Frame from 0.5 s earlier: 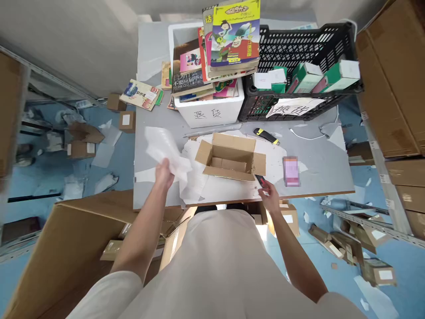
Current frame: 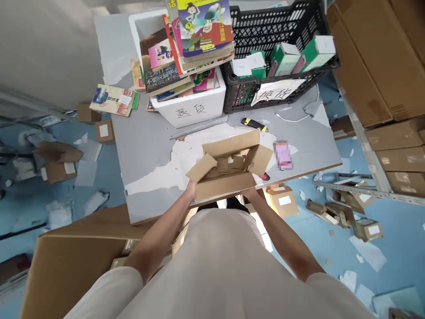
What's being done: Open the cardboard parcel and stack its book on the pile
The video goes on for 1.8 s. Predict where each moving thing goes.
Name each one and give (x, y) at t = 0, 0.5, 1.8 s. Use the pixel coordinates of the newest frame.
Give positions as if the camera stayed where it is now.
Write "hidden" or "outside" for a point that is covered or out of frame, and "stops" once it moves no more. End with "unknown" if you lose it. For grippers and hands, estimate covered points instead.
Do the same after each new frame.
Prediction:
open cardboard box: (242, 162) (269, 172) (291, 238)

